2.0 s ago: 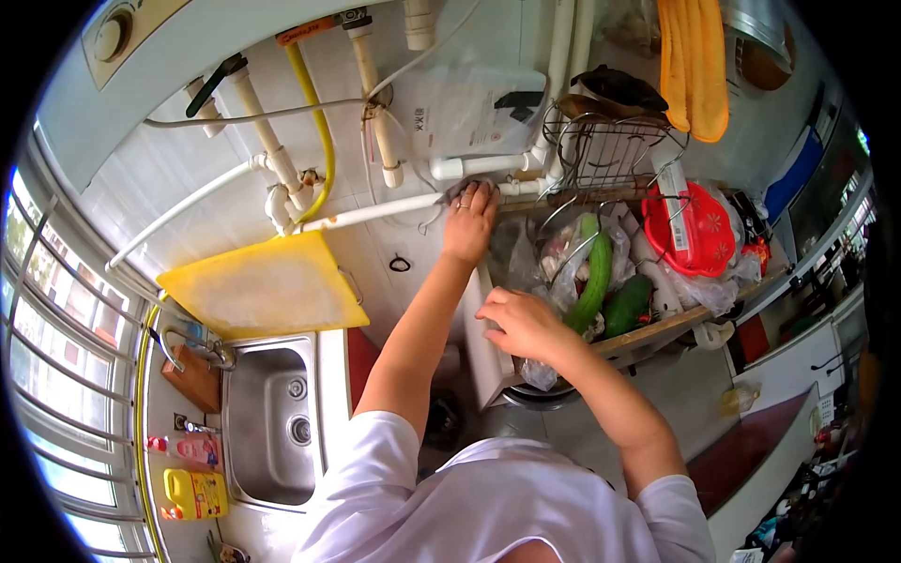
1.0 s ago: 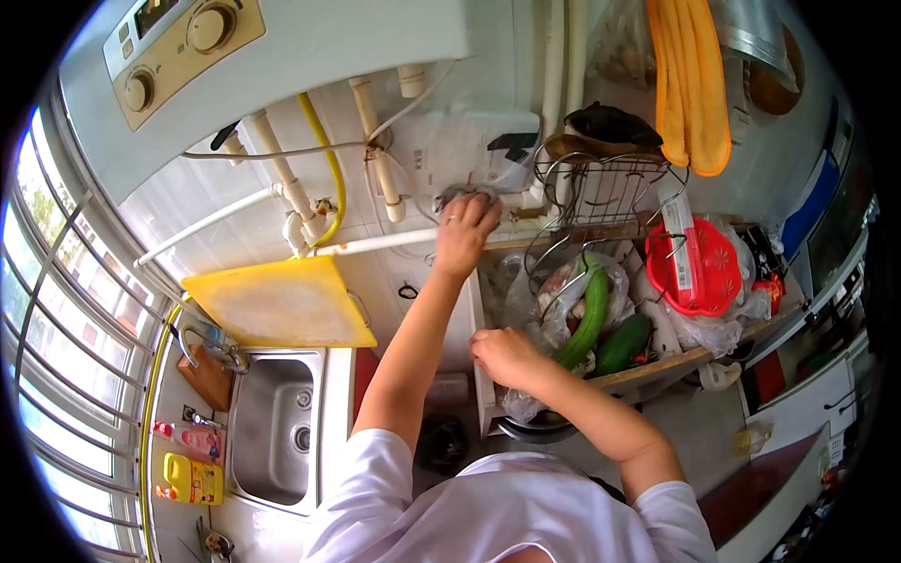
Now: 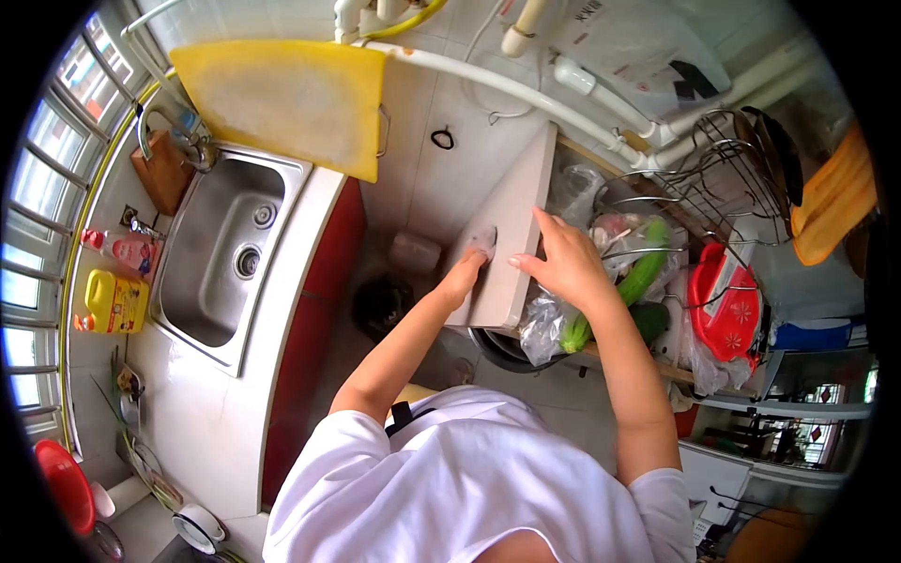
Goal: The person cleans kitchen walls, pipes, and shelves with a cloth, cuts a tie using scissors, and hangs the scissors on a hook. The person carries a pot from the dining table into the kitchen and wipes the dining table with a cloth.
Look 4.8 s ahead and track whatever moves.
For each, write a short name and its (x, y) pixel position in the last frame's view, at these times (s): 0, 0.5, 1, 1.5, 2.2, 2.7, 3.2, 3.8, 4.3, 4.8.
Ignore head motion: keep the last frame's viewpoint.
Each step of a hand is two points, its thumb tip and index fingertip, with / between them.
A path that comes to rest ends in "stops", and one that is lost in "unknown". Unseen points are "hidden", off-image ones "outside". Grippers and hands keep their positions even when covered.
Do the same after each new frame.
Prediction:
grey cleaning cloth: (483, 242) (489, 216) (498, 250) (493, 265) (472, 271) (499, 210) (480, 257) (466, 238) (449, 287) (452, 270)
left hand: (482, 248)/(490, 244) (491, 211)/(504, 216) (497, 277)/(506, 263) (484, 285)/(496, 275) (470, 273)/(477, 270) (500, 231)/(509, 222) (481, 278)/(489, 263) (469, 236)/(470, 237) (452, 275)/(454, 277) (453, 262)/(454, 264)
right hand: (514, 259)/(538, 205) (516, 260)/(538, 207) (515, 257)/(536, 210) (512, 257)/(535, 210) (515, 254)/(538, 212) (515, 256)/(536, 217) (474, 224)/(483, 224) (486, 226)/(488, 226) (494, 233)/(489, 229) (490, 232)/(494, 229)

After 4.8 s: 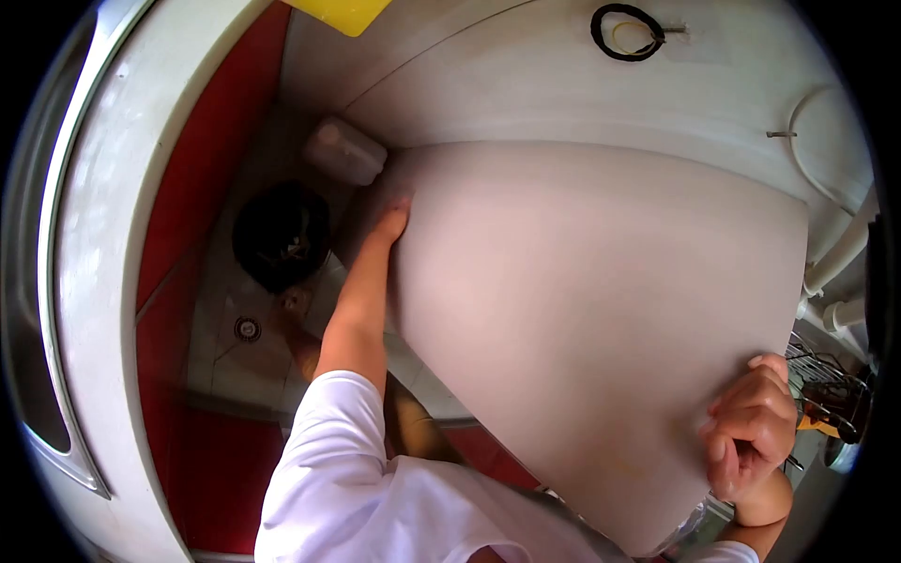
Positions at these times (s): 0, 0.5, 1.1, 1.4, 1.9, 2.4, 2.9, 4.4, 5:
grey cleaning cloth: (401, 201) (431, 309) (540, 215) (666, 111) (429, 19) (757, 11) (749, 4) outside (647, 134)
left hand: (409, 193)/(405, 189) (451, 349)/(443, 324) (558, 274)/(534, 236) (689, 129)/(673, 114) (432, 11)/(410, 12) (764, 51)/(768, 9) unknown
right hand: (706, 436)/(716, 436) (702, 433)/(711, 443) (709, 441)/(716, 450) (712, 443)/(718, 447) (717, 446)/(723, 451) (720, 452)/(727, 454) (721, 455)/(726, 455) (736, 444)/(737, 448) (740, 441)/(741, 445)

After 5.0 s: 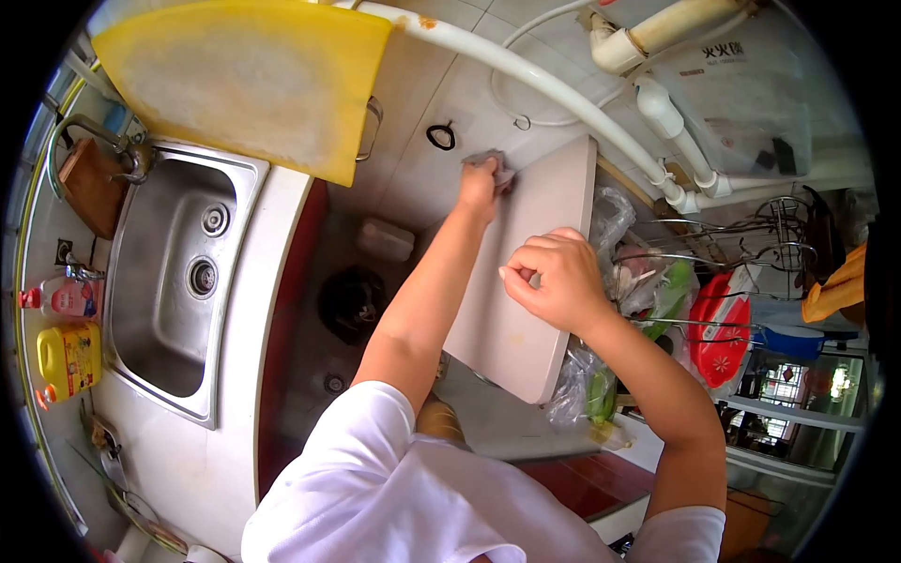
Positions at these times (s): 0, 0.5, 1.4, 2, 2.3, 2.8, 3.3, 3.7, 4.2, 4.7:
grey cleaning cloth: (493, 169) (548, 159) (506, 144) (509, 170) (506, 170) (480, 124) (507, 108) (497, 81) (494, 15) (518, 42)
small dark wire tie: (522, 122) (522, 122) hidden hidden (520, 149) (520, 153) (528, 154) (523, 154) stops
thin white cord loop: (539, 124) (539, 124) (537, 136) (533, 154) (534, 154) (533, 155) (538, 158) (544, 164) (536, 160) (534, 159)
left hand: (496, 158)/(494, 157) (561, 163)/(556, 146) (517, 149)/(502, 126) (520, 160)/(523, 144) (519, 162)/(527, 151) (485, 116)/(477, 89) (520, 98)/(527, 105) (518, 100)/(504, 54) (555, 49)/(552, 34) (540, 68)/(547, 35)
right hand: (512, 271)/(528, 278) (512, 269)/(527, 274) (514, 270)/(531, 277) (571, 222)/(574, 167) (561, 194)/(544, 150) (559, 189)/(546, 156) (559, 188)/(551, 159) (561, 192)/(550, 158) stops

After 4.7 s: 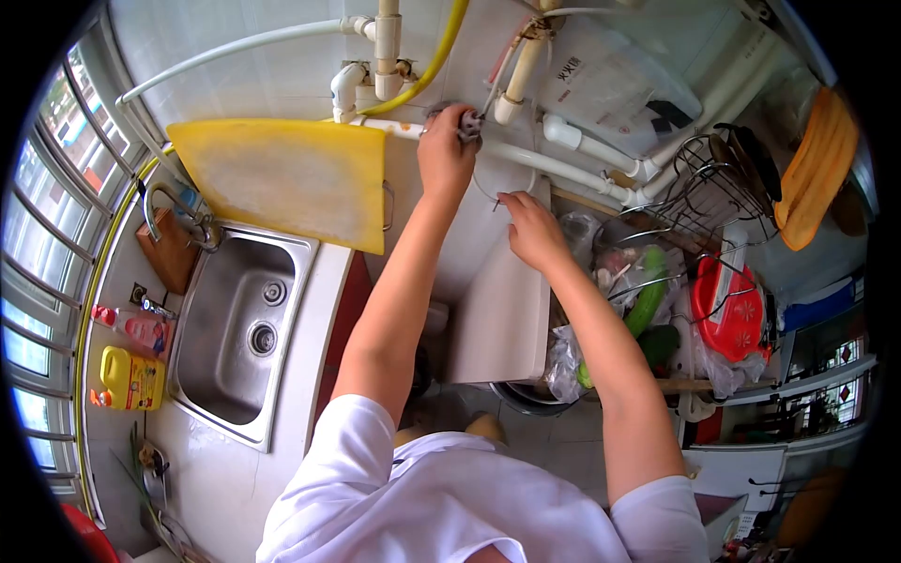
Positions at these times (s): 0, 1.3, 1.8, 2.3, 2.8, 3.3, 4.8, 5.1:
grey cleaning cloth: (463, 124) (230, 487) (247, 506) stops
red and black scissors: hidden hidden hidden hidden hidden (197, 515) (537, 219) (528, 212)
small dark wire tie: (497, 204) hidden hidden hidden hidden hidden (487, 187) (481, 187)
left hand: (472, 137)/(468, 116) (226, 512)/(217, 512) unknown
right hand: (518, 222)/(503, 195) (505, 197)/(491, 182) (302, 284)/(285, 279) (234, 460)/(221, 454) (170, 499)/(164, 496) (236, 511)/(238, 497) (543, 243)/(574, 227) (536, 234)/(569, 228)

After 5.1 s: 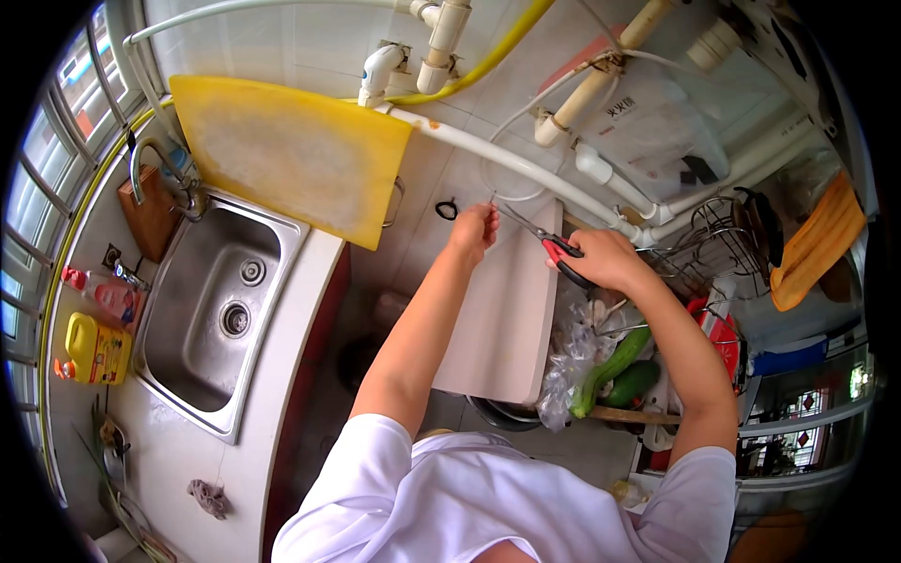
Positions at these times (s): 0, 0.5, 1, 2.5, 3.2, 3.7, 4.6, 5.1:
red and black scissors: (548, 239) (533, 231) (531, 233) (502, 304) (286, 455) hidden hidden hidden
small dark wire tie: (493, 200) (489, 199) (484, 197) (371, 371) hidden hidden hidden hidden
left hand: (487, 206)/(496, 207) (485, 207)/(491, 210) (479, 202)/(484, 207) (374, 367)/(374, 377) (295, 447)/(265, 443) unknown
right hand: (550, 262)/(580, 260) (531, 249)/(564, 248) (532, 254)/(562, 247) (523, 323)/(540, 309) (319, 452)/(329, 424) unknown

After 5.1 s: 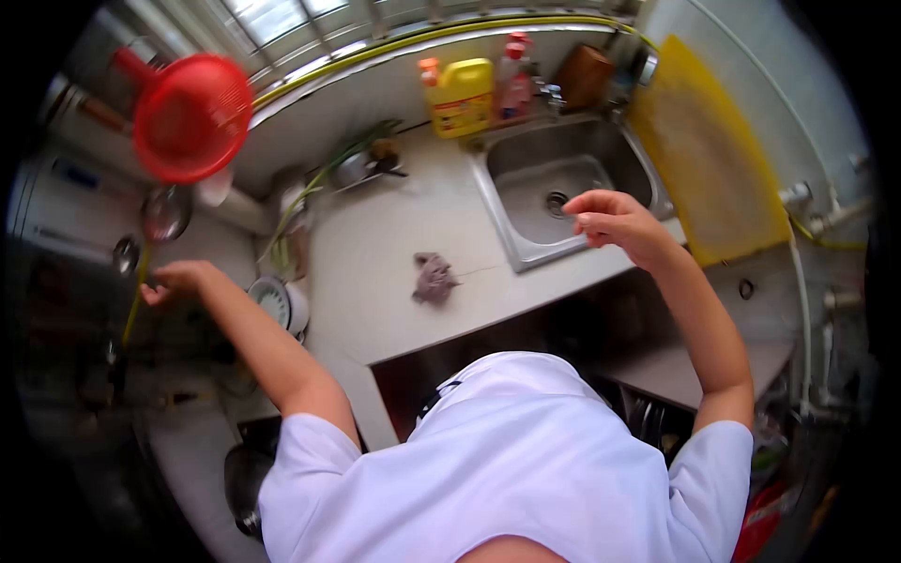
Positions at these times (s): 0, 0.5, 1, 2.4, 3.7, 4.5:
grey cleaning cloth: (434, 279) (430, 262) (758, 300) (853, 281) (782, 292) (785, 294)
left hand: (155, 270)/(142, 287) (450, 277)/(442, 262) (750, 301)/(763, 291) (843, 287)/(853, 268) (786, 297)/(782, 277) (787, 283)/(780, 276)
right hand: (581, 219)/(568, 213) (714, 329)/(709, 317) (762, 355)/(769, 349) (759, 356)/(757, 358) stops

